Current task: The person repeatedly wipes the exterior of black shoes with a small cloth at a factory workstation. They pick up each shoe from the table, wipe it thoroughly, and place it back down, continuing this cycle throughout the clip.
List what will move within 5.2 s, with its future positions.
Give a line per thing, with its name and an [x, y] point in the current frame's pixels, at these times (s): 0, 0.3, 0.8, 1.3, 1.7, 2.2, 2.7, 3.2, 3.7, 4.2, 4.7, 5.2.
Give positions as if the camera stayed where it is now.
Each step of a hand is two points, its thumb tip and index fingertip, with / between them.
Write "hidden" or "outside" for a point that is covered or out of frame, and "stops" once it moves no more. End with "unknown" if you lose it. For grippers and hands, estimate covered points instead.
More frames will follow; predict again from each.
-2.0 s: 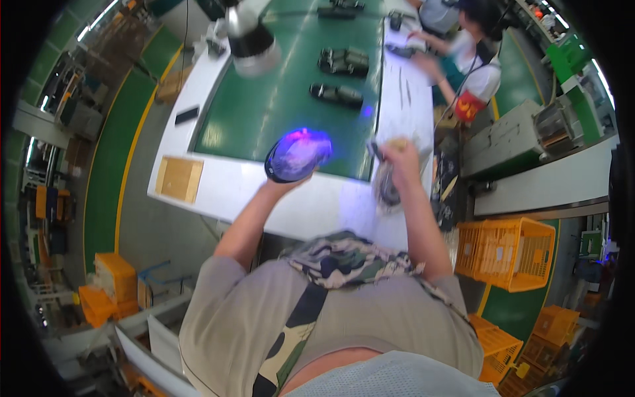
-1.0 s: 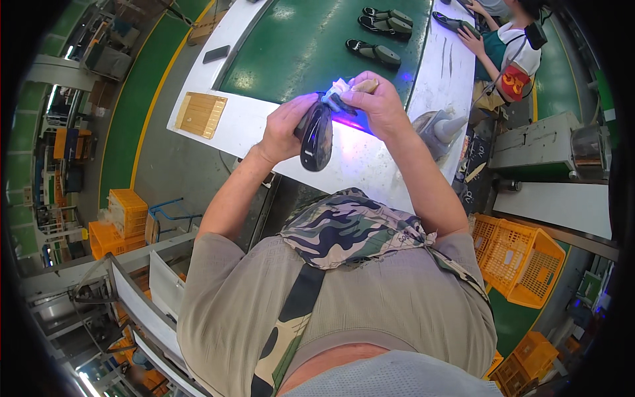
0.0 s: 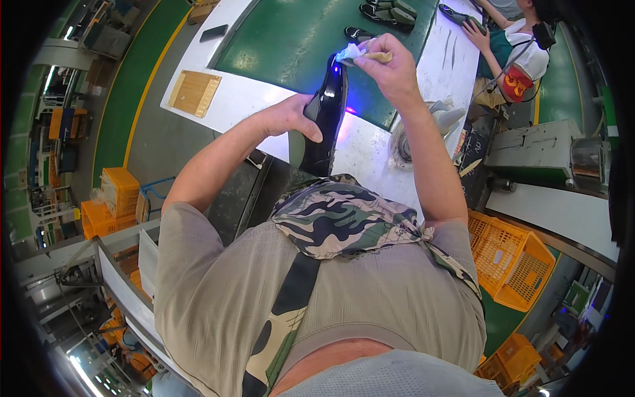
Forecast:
black patent shoe on last: [322, 119] [317, 120] [311, 132] [297, 167] [252, 200] [203, 252] [171, 324] [172, 316] [172, 316] hidden hidden hidden
black patent shoe on last: [359, 36] [359, 36] [359, 36] [359, 36] [359, 36] [359, 36] [359, 36] [359, 36] [359, 36] [359, 36] [359, 36] [359, 62]
small brush with white cloth: [357, 55] [345, 81] [337, 125] [334, 161] [299, 170] [242, 213] [238, 220] [302, 176] [425, 159] [410, 146] [410, 151] [411, 160]
left hand: [318, 139]/[332, 113] [315, 131]/[328, 115] [308, 129]/[319, 121] [292, 152]/[305, 147] [250, 185]/[261, 170] [220, 242]/[214, 232] [200, 297]/[201, 295] [219, 278]/[220, 279] [260, 182]/[254, 176] [308, 104]/[309, 106] [368, 56]/[359, 71] [364, 68]/[364, 69]
right hand: [357, 60]/[370, 55] [345, 86]/[357, 80] [338, 129]/[349, 121] [337, 166]/[347, 155] [301, 174]/[309, 165] [243, 213]/[244, 206] [237, 220]/[237, 214] [303, 170]/[309, 169] [425, 159]/[429, 159] [413, 150]/[415, 148] [410, 158]/[411, 156] [412, 163]/[415, 161]

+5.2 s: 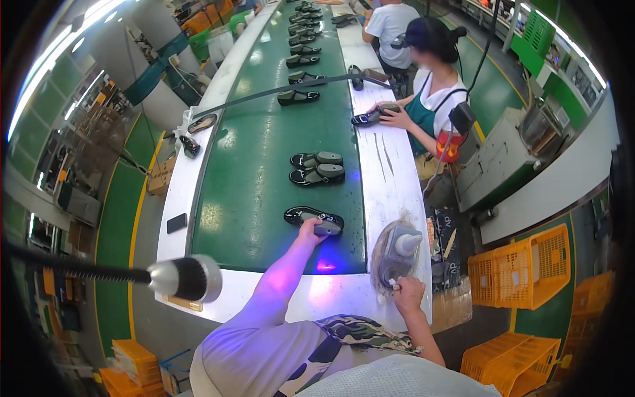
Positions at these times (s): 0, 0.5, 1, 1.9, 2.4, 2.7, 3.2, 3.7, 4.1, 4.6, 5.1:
black patent shoe on last: [314, 219] [294, 253] [306, 334] [307, 317] [312, 322] [309, 326] [302, 332] [276, 353] [252, 386] outside outside
small brush with white cloth: [395, 285] [409, 273] [342, 256] [320, 289] [321, 264] [315, 274] [311, 310] [305, 334] [273, 356] [252, 380] [259, 372]
left hand: [320, 219]/[320, 218] [295, 253]/[299, 238] [304, 299]/[299, 290] [303, 305]/[294, 288] [316, 330]/[309, 297] [313, 325]/[309, 301] [295, 324]/[298, 311] [266, 344]/[271, 332] [248, 379]/[249, 365] outside outside
right hand: [397, 287]/[399, 284] [406, 276]/[410, 273] [344, 261]/[353, 252] [323, 294]/[327, 282] [324, 269]/[330, 260] [318, 279]/[325, 271] [316, 312]/[319, 303] [310, 336]/[309, 328] [275, 359]/[275, 352] [252, 381]/[251, 377] [259, 373]/[259, 369]

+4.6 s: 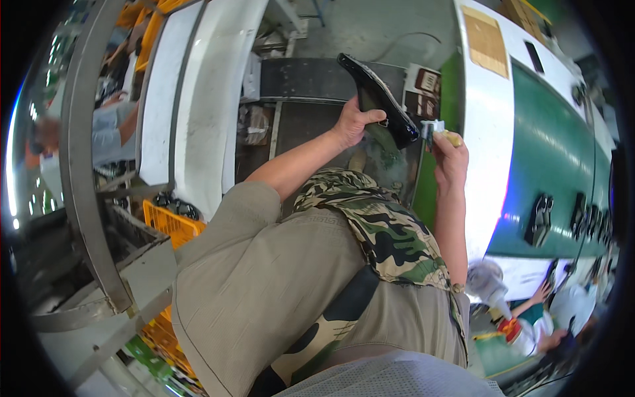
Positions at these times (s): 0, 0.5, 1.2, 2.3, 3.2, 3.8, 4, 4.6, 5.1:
black patent shoe on last: [380, 101] [227, 103] hidden hidden hidden hidden hidden hidden hidden
black patent shoe on last: [535, 220] [535, 220] [535, 220] [525, 213] [560, 232] [535, 239] [532, 239] [525, 239] [515, 244]
small brush with white cloth: [436, 132] [439, 140] [488, 229] [494, 290] [511, 303] [547, 248] [544, 247] [550, 271] [540, 261]
left hand: [383, 112]/[382, 95] [222, 101]/[226, 99] [410, 102]/[407, 96] [529, 230]/[519, 220] [548, 242]/[562, 234] [537, 233]/[553, 241] [535, 233]/[552, 241] [507, 235]/[523, 233] [502, 245]/[509, 242]
right hand: [436, 134]/[442, 133] [438, 141]/[443, 140] [492, 230]/[490, 235] [493, 290]/[490, 296] [513, 301]/[512, 304] [546, 250]/[545, 255] [543, 251]/[544, 253] [549, 271]/[550, 274] [537, 262]/[539, 268]

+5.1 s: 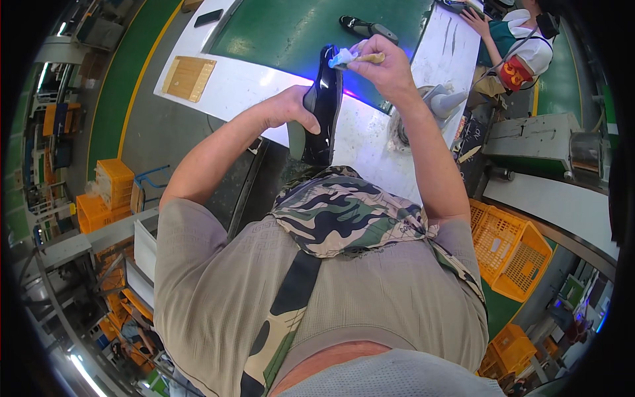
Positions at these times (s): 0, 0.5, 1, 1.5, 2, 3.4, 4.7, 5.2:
black patent shoe on last: [319, 107] [312, 156] [227, 202] [159, 254] [144, 281] hidden hidden hidden
black patent shoe on last: [368, 29] [368, 29] [368, 29] [368, 29] [368, 29] [368, 29] [353, 51] [350, 59]
small brush with white cloth: [351, 59] [329, 105] [313, 140] [259, 157] [227, 175] [395, 145] [407, 138] [423, 141]
left hand: [315, 130]/[328, 110] [306, 134]/[318, 117] [273, 145]/[279, 131] [219, 187]/[223, 172] [207, 215]/[200, 208] [264, 110]/[267, 111] [347, 52]/[353, 52] [355, 84]/[364, 65]
right hand: [351, 65]/[364, 58] [332, 111]/[341, 103] [318, 145]/[325, 134] [260, 159]/[265, 151] [227, 177]/[229, 171] [396, 142]/[401, 144] [410, 143]/[413, 140] [423, 142]/[427, 145]

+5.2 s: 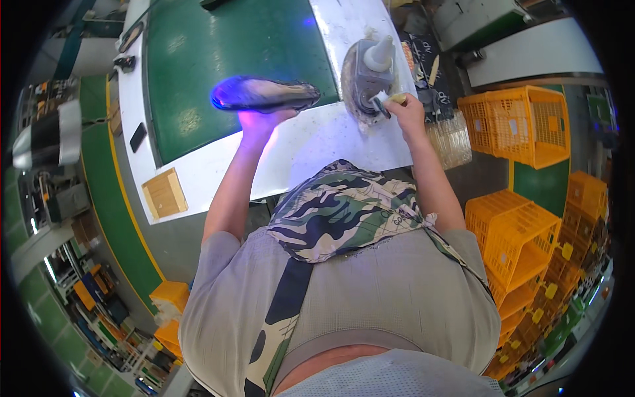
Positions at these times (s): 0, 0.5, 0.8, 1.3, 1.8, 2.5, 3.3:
black patent shoe on last: [265, 95] [284, 160] [284, 169] [287, 155] [285, 200] [254, 262] [263, 295]
small brush with white cloth: [385, 102] [300, 75] [289, 106] [282, 110] [257, 144] [256, 239] [257, 269]
left hand: [288, 109]/[280, 88] [279, 137]/[272, 121] [278, 146]/[266, 130] [299, 174]/[280, 142] [301, 204]/[281, 173] [249, 254]/[251, 242] [262, 292]/[258, 283]
right hand: [385, 102]/[391, 103] [303, 79]/[310, 69] [293, 107]/[297, 95] [285, 116]/[287, 101] [264, 148]/[263, 134] [262, 240]/[256, 233] [259, 270]/[255, 265]

